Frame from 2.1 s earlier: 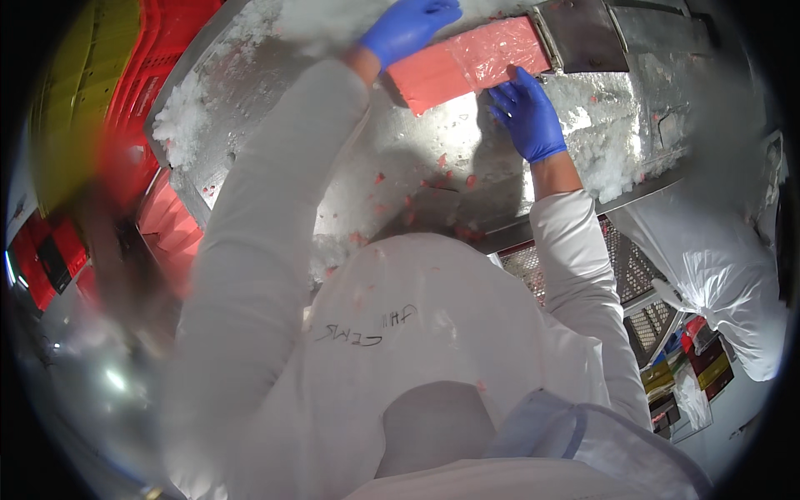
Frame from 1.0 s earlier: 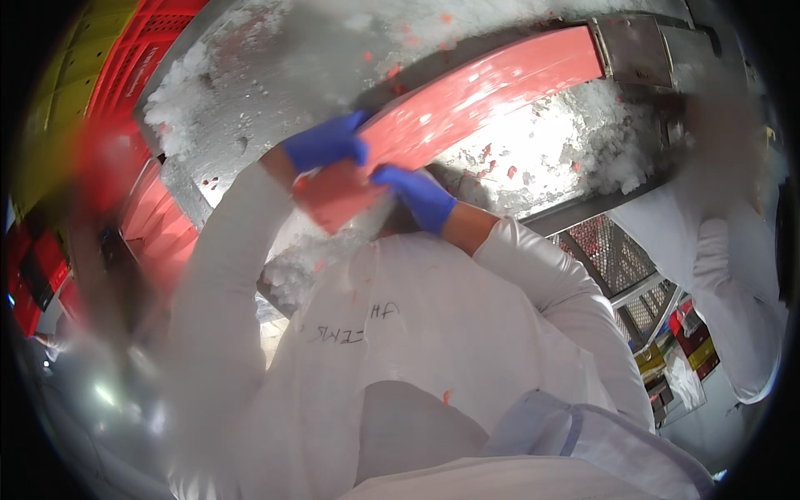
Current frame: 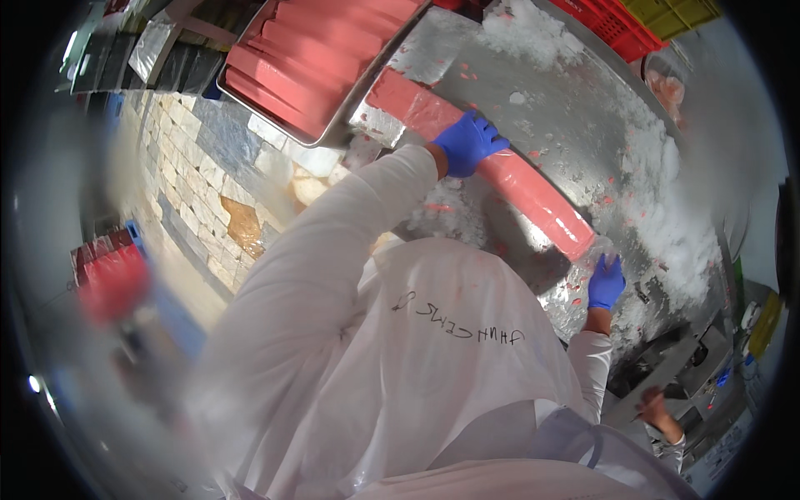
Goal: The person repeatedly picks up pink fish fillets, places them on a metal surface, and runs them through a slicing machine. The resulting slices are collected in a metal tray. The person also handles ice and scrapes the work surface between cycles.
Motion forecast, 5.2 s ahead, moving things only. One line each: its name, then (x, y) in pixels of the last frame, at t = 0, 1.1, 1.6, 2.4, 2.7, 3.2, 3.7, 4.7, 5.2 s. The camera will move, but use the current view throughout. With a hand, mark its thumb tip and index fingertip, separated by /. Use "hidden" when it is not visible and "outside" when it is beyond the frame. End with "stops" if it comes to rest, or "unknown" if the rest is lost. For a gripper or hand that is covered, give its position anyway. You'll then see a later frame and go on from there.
long pink fish block: (485, 152) (312, 75) (307, 44) hidden hidden hidden hidden hidden hidden
clear plastic sleeve: (506, 172) (442, 166) (477, 185) (521, 237) (640, 270) hidden hidden hidden hidden
small clump of ice: hidden hidden hidden hidden hidden hidden (585, 277) (652, 163) hidden
left hand: (477, 160)/(501, 144) (392, 110)/(413, 89) (375, 77)/(376, 62) (525, 208)/(534, 210) (600, 243)/(613, 235) (515, 194)/(524, 191) (433, 202)/(441, 197) (431, 185)/(439, 185) (496, 209)/(501, 208)
right hand: (601, 257)/(614, 253) (464, 250)/(496, 250) (565, 330)/(572, 313) (568, 255)/(568, 244) (628, 288)/(649, 257) (672, 261)/(682, 245) (572, 278)/(600, 264) (686, 178)/(678, 159) (560, 261)/(550, 249)

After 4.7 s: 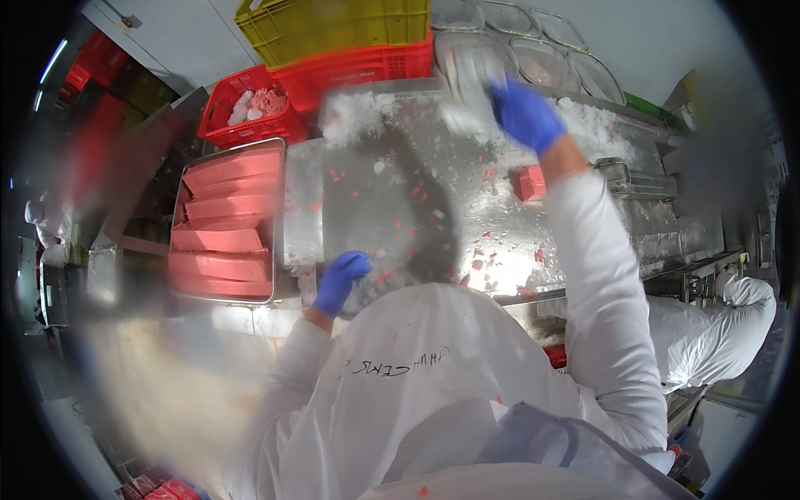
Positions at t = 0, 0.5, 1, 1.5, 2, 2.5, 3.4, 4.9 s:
long pink fish block: (530, 182) (530, 182) (530, 182) (557, 199) (480, 210) (381, 221) (268, 218) (219, 221)
clear plastic sleeve: hidden (558, 181) (558, 181) (564, 191) (494, 198) (398, 215) (362, 226) (344, 203)
left hand: (358, 262)/(365, 259) (411, 243)/(416, 240) (551, 160)/(545, 155) (552, 194)/(541, 198) (406, 225)/(412, 203) (373, 237)/(362, 199) (349, 223)/(342, 193) (419, 236)/(413, 213)
right hand: (488, 96)/(477, 93) (485, 234)/(475, 236) (558, 202)/(551, 201) (548, 203)/(537, 198) (455, 242)/(452, 235) (477, 209)/(476, 202) (417, 254)/(395, 233) (427, 235)/(418, 214)

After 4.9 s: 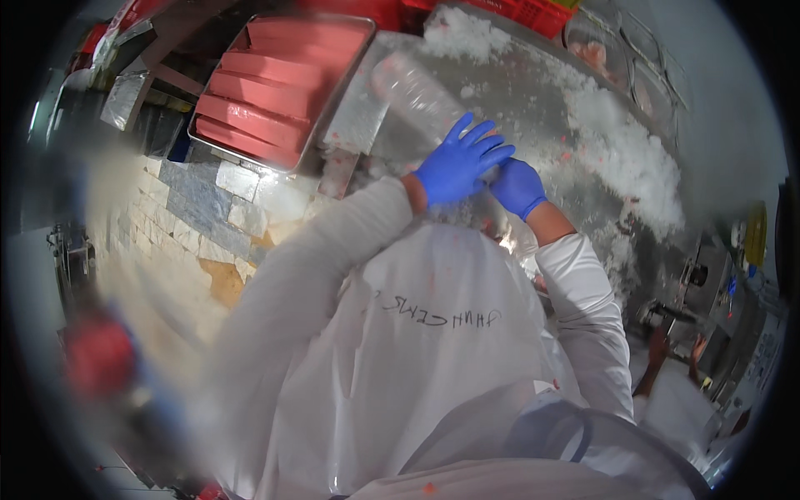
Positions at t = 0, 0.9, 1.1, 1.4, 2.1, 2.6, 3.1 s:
clear plastic sleeve: (431, 106) (489, 151) (453, 144) (467, 157) (507, 189) (514, 212) hidden
left hand: (488, 178)/(497, 154) (412, 203)/(430, 199) (411, 113)/(399, 108) (441, 183)/(457, 197) (500, 209)/(508, 176) (503, 208)/(516, 190) (535, 228)/(541, 218)
right hand: (492, 181)/(493, 157) (557, 220)/(563, 207) (540, 220)/(543, 204) (538, 207)/(544, 189) (500, 204)/(513, 174) (517, 241)/(516, 206) (744, 263)/(761, 257)

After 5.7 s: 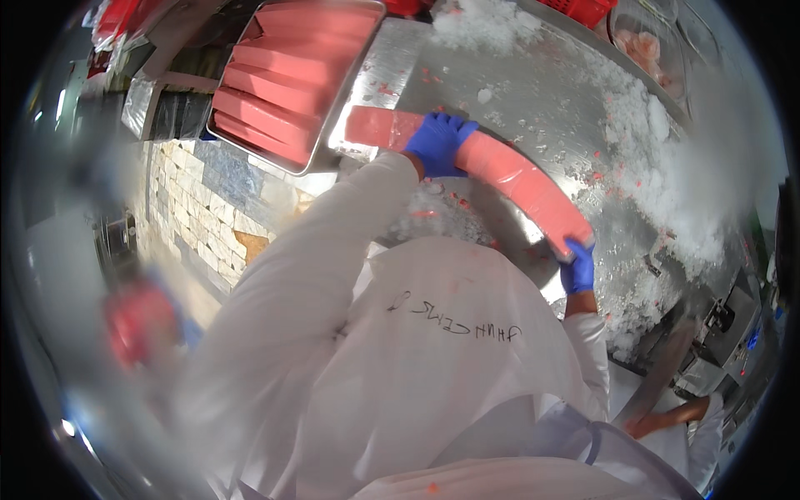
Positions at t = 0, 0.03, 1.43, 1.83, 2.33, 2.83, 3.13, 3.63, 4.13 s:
long pink fish block: (488, 156) (484, 157) (263, 77) (255, 82) hidden hidden hidden hidden hidden
clear plastic sleeve: (502, 166) (500, 167) (461, 144) (570, 246) (746, 321) (580, 81) (435, 170) (502, 242) (490, 263)
left hand: (464, 171)/(474, 127) (462, 172)/(474, 128) (355, 76)/(356, 59) (476, 152)/(498, 114) (635, 158)/(646, 68) (529, 238)/(538, 205) (480, 194)/(492, 186) (477, 200)/(491, 192) (375, 285)/(404, 288)
right hand: (571, 239)/(578, 224) (566, 244)/(577, 228) (550, 267)/(577, 226) (615, 399)/(667, 389) unknown

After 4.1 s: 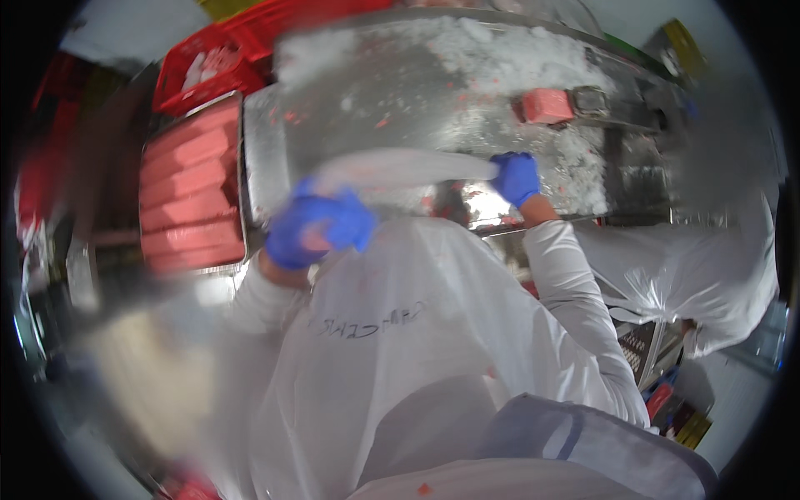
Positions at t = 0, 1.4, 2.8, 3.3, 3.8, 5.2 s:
long pink fish block: (548, 106) (548, 106) (540, 115) (511, 116) (432, 138) (290, 158)
clear plastic sleeve: (400, 169) (450, 179) hidden hidden hidden hidden
clear plastic sleeve: hidden (546, 104) (539, 116) (515, 114) (499, 123) (488, 170)
left hand: (320, 216)/(342, 207) (441, 182)/(440, 152) (541, 120)/(530, 124) (475, 134)/(475, 140) (350, 171)/(356, 135) (246, 178)/(240, 153)
right hand: (487, 177)/(490, 167) (459, 200)/(451, 188) (533, 125)/(523, 121) (472, 146)/(456, 151) (535, 146)/(526, 157) (494, 193)/(490, 183)

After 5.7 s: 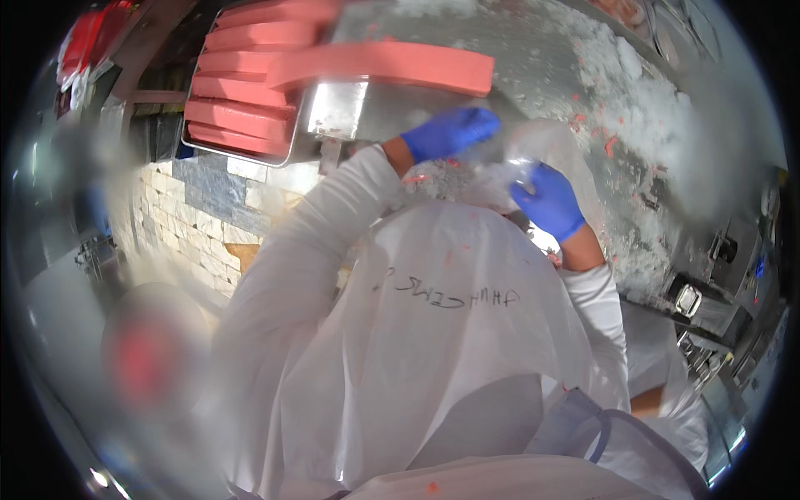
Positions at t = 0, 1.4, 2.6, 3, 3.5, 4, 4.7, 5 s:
long pink fish block: (385, 61) (357, 37) (222, 54) (222, 54) (222, 54) hidden hidden hidden
clear plastic sleeve: (535, 156) (583, 219) (607, 245) (594, 173) (470, 187) (439, 150) (523, 213) (547, 213)
left hand: (487, 130)/(482, 115) (464, 106)/(471, 91) (536, 244)/(538, 222) (470, 170)/(477, 146) (427, 182)/(428, 172) (365, 100)/(377, 97) (524, 206)/(518, 196) (540, 218)/(553, 191)
right hand: (515, 190)/(522, 177) (546, 227)/(554, 218) (684, 311)/(689, 269) (759, 260)/(772, 227) (508, 199)/(502, 190) (518, 220)/(526, 206) (516, 237)/(542, 186) (543, 230)/(564, 209)

